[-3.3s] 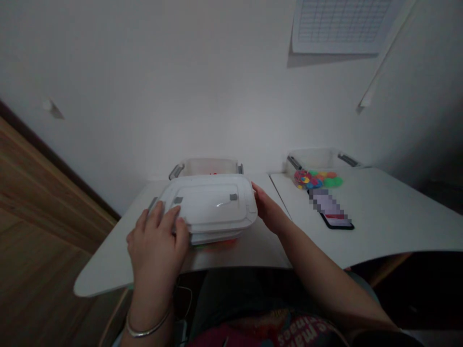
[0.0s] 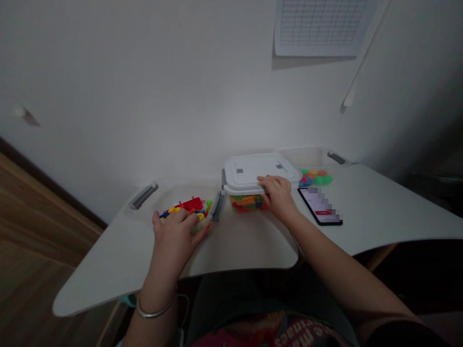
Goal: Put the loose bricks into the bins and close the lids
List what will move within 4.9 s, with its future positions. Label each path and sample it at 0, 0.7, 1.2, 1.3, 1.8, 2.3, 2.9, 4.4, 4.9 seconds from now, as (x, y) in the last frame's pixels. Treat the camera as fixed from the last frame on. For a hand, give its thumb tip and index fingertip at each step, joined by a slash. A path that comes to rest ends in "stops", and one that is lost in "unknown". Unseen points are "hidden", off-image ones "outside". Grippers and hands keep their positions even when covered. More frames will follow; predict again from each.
clear lidded bin of orange and green bricks: (255, 191) (243, 179) (237, 179) stops
clear bin of multicolored bricks: (179, 208) (185, 211) (211, 211) (216, 211) (226, 214) (244, 215) (245, 228) stops
white lid with gray handle: (260, 168) (251, 160) (246, 161) (246, 161) (244, 161) (243, 161) (232, 169) (243, 186) (247, 199)
left hand: (206, 223)/(197, 226) (218, 222)/(211, 226) (255, 235)/(255, 217) (260, 242)/(264, 221) (193, 210)/(193, 197) (213, 214)/(216, 203) (209, 209)/(174, 184) (203, 197)/(194, 177) (205, 206)/(212, 194)
right hand: (264, 194)/(256, 186) (252, 177)/(247, 170) (269, 173)/(264, 167) (270, 173)/(267, 168) (266, 170)/(264, 171) (263, 167)/(264, 170) (270, 182)/(270, 184) (285, 180)/(288, 177) (288, 195)/(284, 192)

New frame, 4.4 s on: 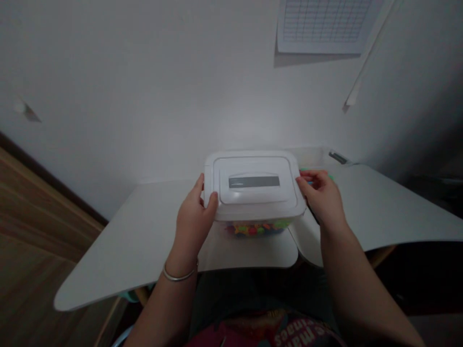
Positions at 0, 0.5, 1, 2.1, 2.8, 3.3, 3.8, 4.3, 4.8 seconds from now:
clear bin of multicolored bricks: (255, 225) (255, 225) (260, 233) (262, 237) (258, 241) (246, 226) (192, 227) (169, 208) (183, 185)
white lid with gray handle: (254, 183) (256, 197) (259, 204) (261, 207) (256, 211) (246, 202) (196, 202) (168, 189) (183, 168)
left hand: (214, 194)/(203, 174) (214, 204)/(220, 191) (217, 206)/(214, 196) (217, 213)/(211, 192) (228, 214)/(221, 193) (259, 230)/(263, 217) (240, 219)/(243, 202) (205, 198)/(208, 188) (213, 183)/(210, 172)
right hand: (297, 178)/(299, 175) (298, 193)/(293, 190) (295, 195)/(293, 190) (298, 206)/(291, 185) (285, 207)/(283, 188) (300, 201)/(292, 190) (247, 221)/(245, 196) (259, 216)/(255, 201) (259, 218)/(252, 208)

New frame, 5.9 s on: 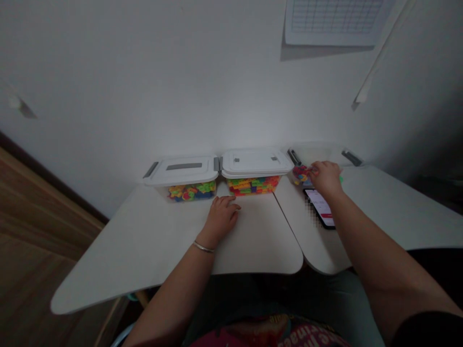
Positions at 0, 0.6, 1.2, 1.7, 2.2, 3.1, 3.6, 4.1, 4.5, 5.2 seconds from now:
clear bin of colorful balls: (320, 167) (352, 203) (277, 213) (276, 213) (256, 217) (257, 217) (258, 224) (257, 228) (257, 230) (261, 234)
white lid with gray handle: (255, 160) (255, 160) (255, 160) (255, 160) (255, 160) (259, 159) (274, 179) (265, 194) (262, 198) (263, 205)
left hand: (235, 213)/(240, 209) (235, 209)/(239, 207) (219, 196)/(230, 195) (231, 214)/(243, 202) (208, 196)/(219, 197) (213, 202)/(216, 191) (211, 195)/(214, 186) (210, 191)/(217, 183) (212, 195)/(216, 182) (217, 198)/(217, 185)
right hand: (309, 171)/(312, 168) (338, 212)/(338, 208) (268, 243)/(261, 236) (282, 235)/(283, 214) (277, 222)/(270, 214) (295, 167)/(293, 164) (322, 159)/(326, 147) (285, 171)/(278, 167) (282, 179)/(274, 176) (294, 194)/(289, 181)

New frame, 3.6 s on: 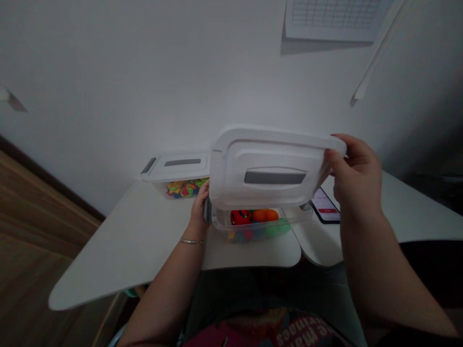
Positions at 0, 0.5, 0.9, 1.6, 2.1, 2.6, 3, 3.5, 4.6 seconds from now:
clear bin of colorful balls: (258, 218) (258, 221) (258, 224) (261, 229) (262, 233) (262, 234) (263, 235) (262, 233) (284, 220)
white lid with gray handle: (273, 173) (264, 189) (261, 194) (263, 200) (262, 202) (262, 202) (262, 203) (262, 201) (287, 195)
left hand: (210, 191)/(213, 181) (210, 186)/(217, 178) (211, 189)/(216, 177) (216, 193)/(216, 181) (217, 204)/(213, 179) (226, 196)/(222, 177) (243, 202)/(241, 182) (219, 202)/(223, 195) (233, 197)/(238, 193)
right hand: (322, 152)/(326, 140) (284, 166)/(278, 163) (281, 175)/(273, 172) (293, 189)/(288, 176) (295, 197)/(296, 179) (294, 197)/(291, 179) (283, 204)/(279, 183) (321, 210)/(297, 198) (298, 223)/(286, 221)

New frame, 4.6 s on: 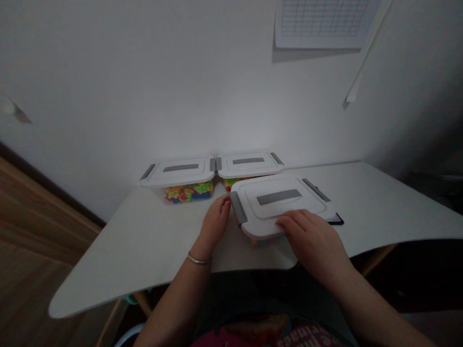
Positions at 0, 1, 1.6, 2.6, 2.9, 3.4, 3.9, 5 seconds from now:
clear bin of colorful balls: (278, 224) (324, 162) (305, 170) stops
white lid with gray handle: (280, 200) (335, 148) (307, 156) stops
left hand: (230, 201)/(234, 197) (230, 218)/(231, 210) stops
right hand: (291, 226)/(280, 225) (337, 169)/(335, 165) (313, 170)/(309, 165) (315, 219)/(327, 210) stops

